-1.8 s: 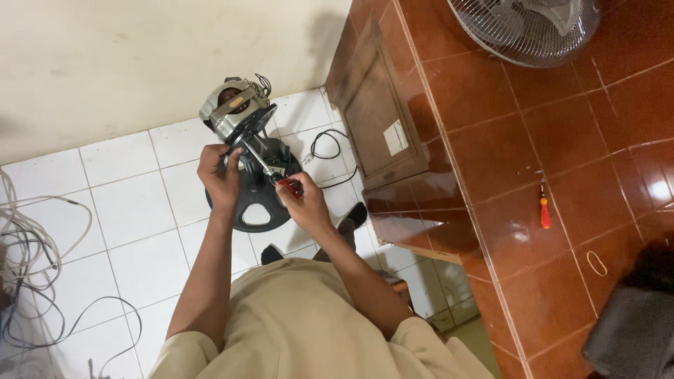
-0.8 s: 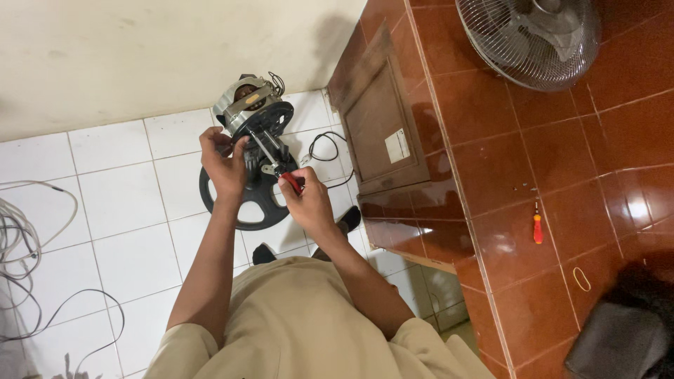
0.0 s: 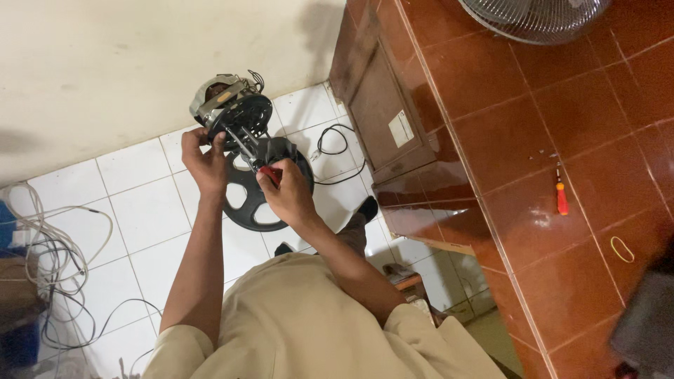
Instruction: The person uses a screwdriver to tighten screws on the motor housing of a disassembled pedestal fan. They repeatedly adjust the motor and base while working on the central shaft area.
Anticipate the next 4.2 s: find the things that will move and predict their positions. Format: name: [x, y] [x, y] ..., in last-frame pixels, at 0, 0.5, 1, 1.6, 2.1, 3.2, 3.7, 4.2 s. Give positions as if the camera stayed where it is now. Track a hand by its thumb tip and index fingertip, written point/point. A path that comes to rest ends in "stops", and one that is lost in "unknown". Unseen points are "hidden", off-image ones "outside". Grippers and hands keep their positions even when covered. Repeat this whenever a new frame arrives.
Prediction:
red and black screwdriver: [259, 165] [257, 165] [253, 166] [253, 164] [253, 163] [245, 160] [246, 161] [252, 165]
left hand: [224, 134]/[211, 135] [218, 135]/[205, 138] [218, 134]/[203, 133] [215, 131]/[201, 131] [217, 132]/[204, 130] [210, 132]/[198, 131] [210, 131]/[198, 129] [217, 133]/[201, 121]
right hand: [258, 175]/[273, 169] [256, 178]/[269, 169] [251, 180]/[268, 168] [250, 177]/[268, 167] [250, 178]/[268, 166] [248, 167]/[263, 167] [242, 165]/[253, 174] [242, 175]/[261, 165]

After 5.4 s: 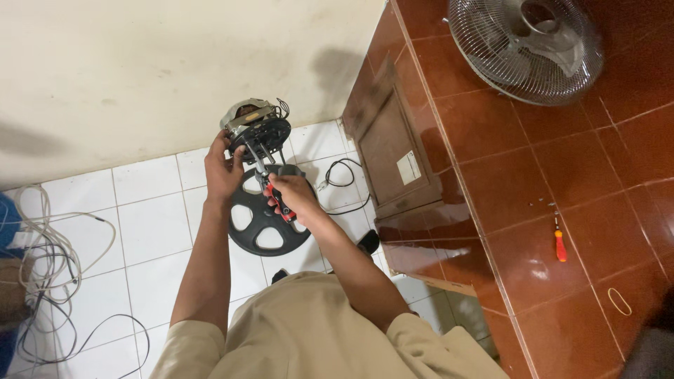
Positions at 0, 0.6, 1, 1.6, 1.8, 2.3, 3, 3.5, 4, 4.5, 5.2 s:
left hand: [243, 146]/[230, 131] [245, 148]/[234, 142] [246, 148]/[233, 139] [243, 151]/[234, 146] [246, 152]/[236, 148] [247, 153]/[237, 149] [246, 152]/[233, 148] [250, 153]/[239, 150] [247, 154]/[243, 128] stops
right hand: [270, 175]/[266, 187] [268, 177]/[269, 189] [269, 185]/[280, 177] [270, 182]/[272, 188] [272, 183]/[281, 185] [269, 178]/[269, 188] [268, 178]/[272, 187] [265, 183]/[279, 178] [269, 183]/[280, 184] [270, 178]/[278, 186] [272, 177]/[276, 189]

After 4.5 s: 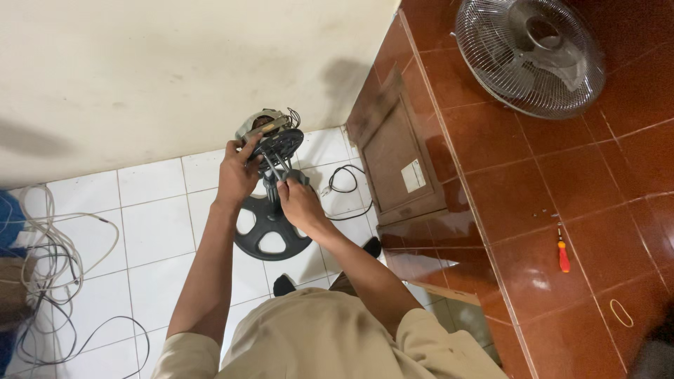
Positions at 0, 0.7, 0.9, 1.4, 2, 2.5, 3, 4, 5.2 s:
red and black screwdriver: [279, 179] [282, 182] [283, 185] [284, 196] [300, 202] [341, 213] [426, 238] [520, 245] [528, 250]
pedestal fan with exposed motor: [274, 155] [276, 154] [276, 153] [277, 146] [274, 153] [261, 172] stops
small dark screw: [534, 215] [534, 215] [534, 215] [534, 215] [534, 215] [534, 215] [534, 215] [534, 215] [540, 230]
left hand: [258, 158]/[260, 133] [259, 158]/[260, 134] [261, 155]/[259, 132] [267, 150]/[262, 127] [265, 153]/[241, 126] [346, 199]/[345, 201] [427, 224]/[427, 227] [517, 244]/[512, 240] [537, 236]/[535, 233]
right hand: [280, 182]/[286, 190] [281, 181]/[283, 193] [281, 179]/[279, 191] [283, 191]/[278, 198] [305, 206]/[296, 209] [343, 211]/[335, 215] [423, 235]/[419, 237] [516, 251]/[529, 239] [541, 232]/[543, 230]

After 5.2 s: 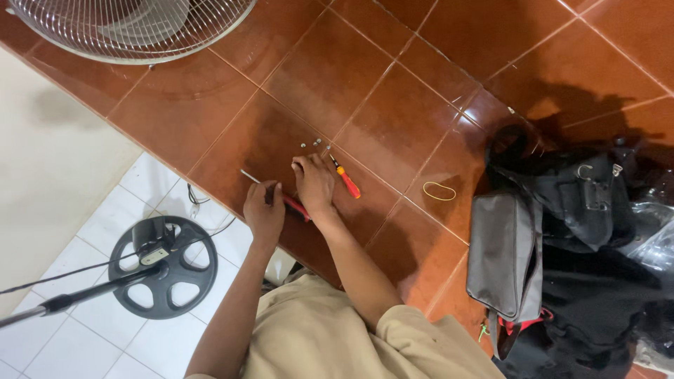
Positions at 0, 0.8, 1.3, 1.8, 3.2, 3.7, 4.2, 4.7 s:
red and black screwdriver: [284, 198] [284, 198] [256, 216] [104, 335] outside outside outside [20, 322]
small dark screw: [294, 161] [234, 215] [196, 233] [58, 305] [72, 371] [80, 377] [71, 377] hidden
left hand: [278, 185]/[275, 184] [238, 215]/[246, 215] [181, 246]/[192, 241] [44, 321]/[49, 312] outside/[64, 375] outside outside outside
right hand: [293, 164]/[296, 160] [247, 226]/[244, 214] [256, 230]/[262, 217] [111, 351]/[117, 335] outside/[111, 370] outside outside [21, 347]/[27, 329]

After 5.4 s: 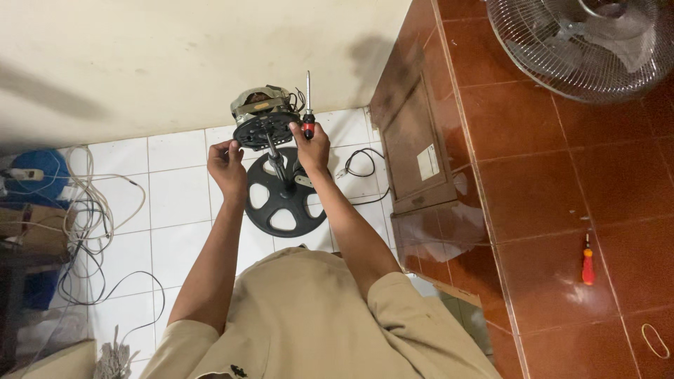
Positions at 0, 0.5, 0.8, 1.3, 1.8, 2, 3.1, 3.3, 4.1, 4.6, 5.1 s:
red and black screwdriver: [309, 118] [308, 120] [307, 121] [309, 121] [331, 160] [313, 197] [293, 201] [292, 200] [293, 198] [292, 193] [288, 185]
left hand: [234, 143]/[234, 146] [231, 144]/[232, 147] [231, 143]/[231, 145] [233, 144]/[233, 145] [238, 168]/[241, 169] [258, 172]/[267, 175] [261, 174]/[270, 173] [261, 174]/[270, 174] [262, 174]/[271, 174] [263, 166]/[272, 167] [265, 159]/[274, 160]
right hand: [292, 125]/[304, 134] [290, 126]/[299, 135] [290, 127]/[300, 139] [292, 126]/[299, 137] [321, 163]/[320, 171] [310, 203]/[311, 209] [292, 211]/[301, 210] [292, 210]/[299, 202] [290, 208]/[298, 196] [290, 203]/[297, 192] [287, 197]/[297, 197]

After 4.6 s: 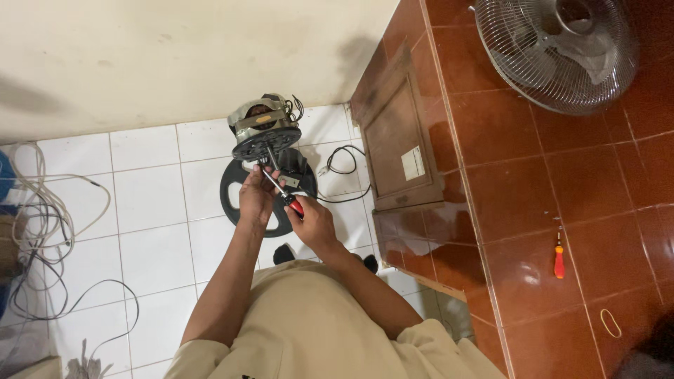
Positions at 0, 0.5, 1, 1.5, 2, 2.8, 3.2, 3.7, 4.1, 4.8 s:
red and black screwdriver: [289, 198] [282, 189] [285, 185] [277, 190] [280, 190] [278, 193] [279, 190] [277, 190] [272, 195] [271, 196]
left hand: [254, 167]/[263, 168] [257, 160]/[265, 161] [261, 153]/[269, 154] [251, 159]/[260, 160] [255, 157]/[264, 159] [252, 157]/[243, 150] [252, 156]/[248, 156] [250, 159]/[244, 159] [231, 168]/[267, 165] [233, 153]/[272, 137]
right hand: [286, 208]/[294, 198] [282, 202]/[291, 201] [278, 193]/[289, 196] [272, 199]/[283, 201] [276, 197]/[283, 200] [270, 202]/[283, 199] [272, 200]/[283, 199] [275, 200]/[283, 198] [270, 204]/[278, 202] [271, 202]/[275, 204]

